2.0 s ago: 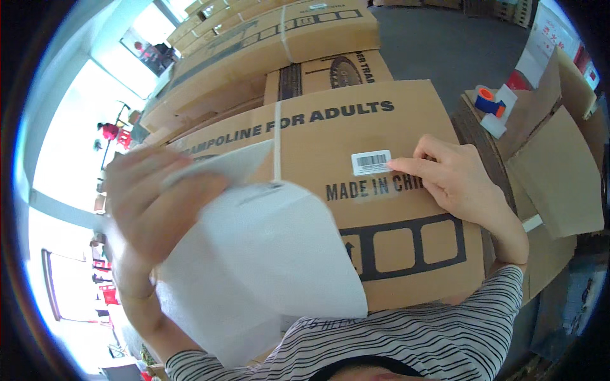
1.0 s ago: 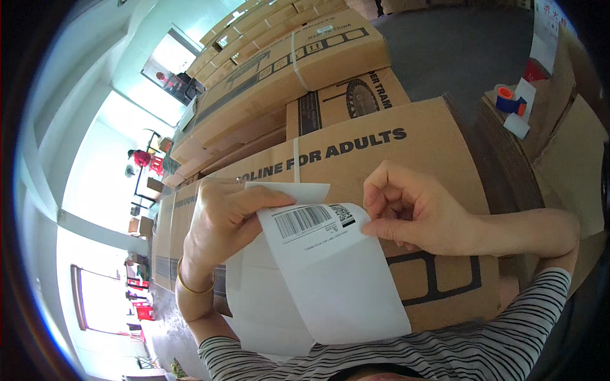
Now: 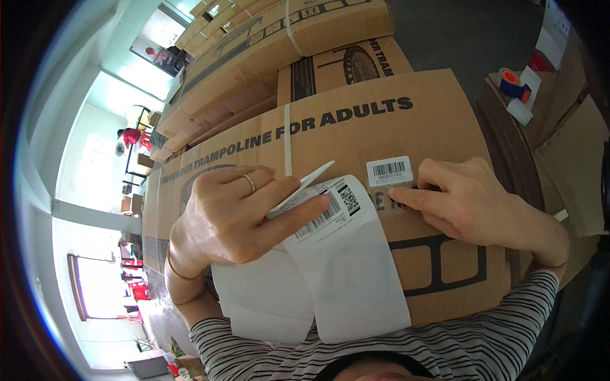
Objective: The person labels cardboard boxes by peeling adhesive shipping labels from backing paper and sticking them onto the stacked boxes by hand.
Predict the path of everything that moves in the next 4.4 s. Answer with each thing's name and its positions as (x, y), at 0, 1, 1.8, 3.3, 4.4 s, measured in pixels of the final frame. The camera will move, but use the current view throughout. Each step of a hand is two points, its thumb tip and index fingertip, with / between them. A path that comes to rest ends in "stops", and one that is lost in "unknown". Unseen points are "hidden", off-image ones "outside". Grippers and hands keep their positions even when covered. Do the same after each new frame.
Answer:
white strip of shipping labels: (310, 262) (313, 256) (315, 258) (338, 370) (468, 305)
white barcode shipping label: (326, 215) (324, 211) (323, 210) (338, 374) (473, 312)
left hand: (283, 221)/(322, 197) (289, 218)/(315, 196) (293, 215)/(318, 193) (321, 367)/(317, 364) (463, 311)/(458, 304)
right hand: (425, 211)/(406, 194) (431, 213)/(414, 190) (430, 214)/(417, 190) (359, 375)/(364, 350) (481, 308)/(477, 294)

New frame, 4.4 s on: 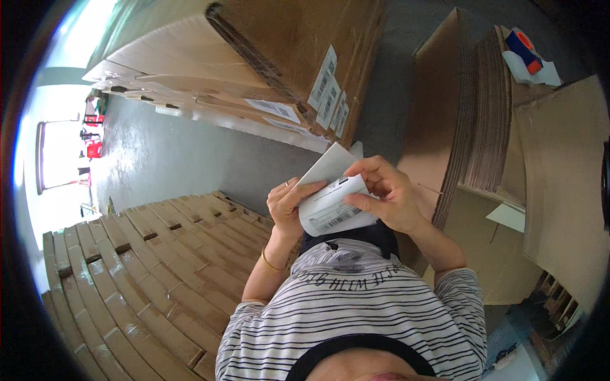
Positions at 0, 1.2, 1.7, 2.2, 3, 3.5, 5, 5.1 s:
white strip of shipping labels: (332, 190) (357, 171) (365, 162) (363, 157) (363, 153) (365, 154) (354, 184) (350, 185)
white barcode shipping label: (335, 208) hidden (343, 126) (342, 124) (340, 122) (336, 121) (343, 121) (343, 121)
left hand: (327, 200)/(320, 182) (334, 175)/(335, 169) (356, 167)/(358, 165) (356, 154)/(357, 152) (353, 150)/(356, 149) (353, 153)/(358, 151) (345, 185)/(348, 183) (341, 186)/(345, 184)
right hand: (348, 205)/(348, 176) (384, 162)/(383, 158) (350, 122)/(351, 106) (346, 118)/(348, 103) (344, 119)/(347, 104) (341, 120)/(348, 99) (344, 126)/(345, 111) (353, 137)/(351, 122)

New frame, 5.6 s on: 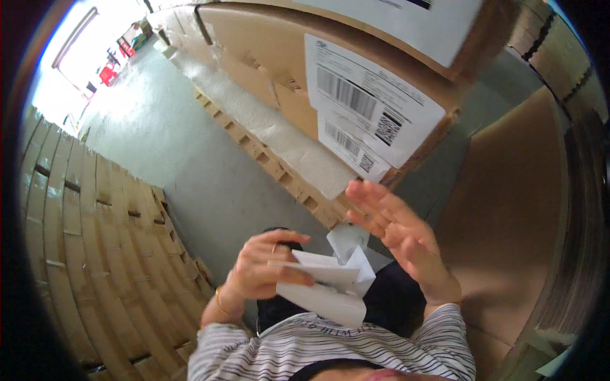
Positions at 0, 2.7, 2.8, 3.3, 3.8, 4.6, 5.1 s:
right hand: (404, 231)/(370, 177) (138, 17)/(152, 20) (118, 1)/(131, 2) unknown

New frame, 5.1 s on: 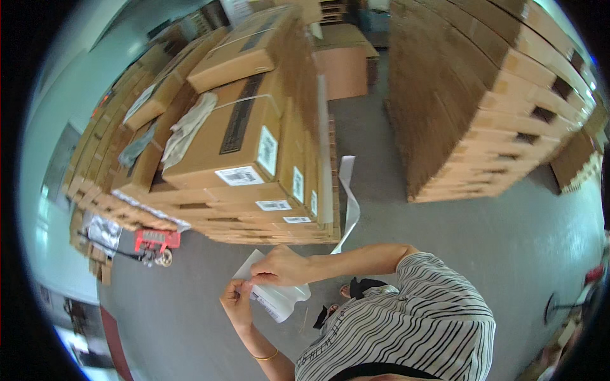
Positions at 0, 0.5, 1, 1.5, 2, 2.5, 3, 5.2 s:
white strip of shipping labels: (276, 293) (265, 274) (320, 265) (371, 265) (387, 301) (445, 353) outside hidden
long empty backing paper strip: hidden (385, 249) (423, 288) (441, 250) (444, 289) (473, 380) outside hidden
left hand: (248, 282)/(248, 285) (231, 254)/(231, 249) (312, 233)/(318, 228) (353, 235)/(356, 218) (418, 290)/(420, 251) (471, 357)/(470, 354) unknown
right hand: (255, 284)/(265, 277) (392, 207)/(405, 199) (461, 304)/(464, 300) (496, 246)/(497, 242) (502, 348)/(506, 338) unknown

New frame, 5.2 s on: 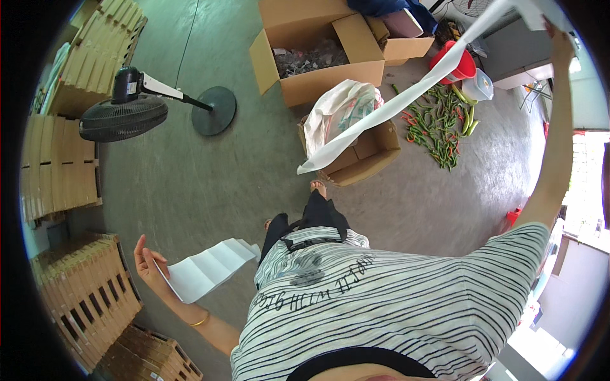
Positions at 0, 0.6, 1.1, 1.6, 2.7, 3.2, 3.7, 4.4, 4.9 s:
white strip of shipping labels: (208, 269) (233, 266) (239, 307) outside outside outside outside outside outside
long empty backing paper strip: hidden (342, 144) (349, 158) hidden hidden hidden hidden hidden hidden
left hand: (144, 251)/(142, 237) (155, 276)/(150, 263) (176, 331)/(172, 322) outside outside outside outside outside outside

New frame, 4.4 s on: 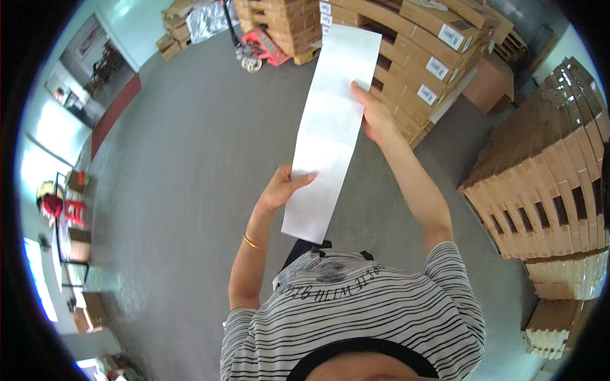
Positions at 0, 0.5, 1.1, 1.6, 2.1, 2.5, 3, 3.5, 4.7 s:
white strip of shipping labels: (329, 133) (320, 117) (330, 31) (330, 0) outside outside outside outside outside
left hand: (315, 175)/(316, 172) (290, 71)/(294, 65) outside outside outside outside outside outside outside
right hand: (354, 81)/(344, 81) (334, 57)/(319, 47) (335, 27)/(333, 30) (338, 5)/(340, 7) outside outside outside outside outside

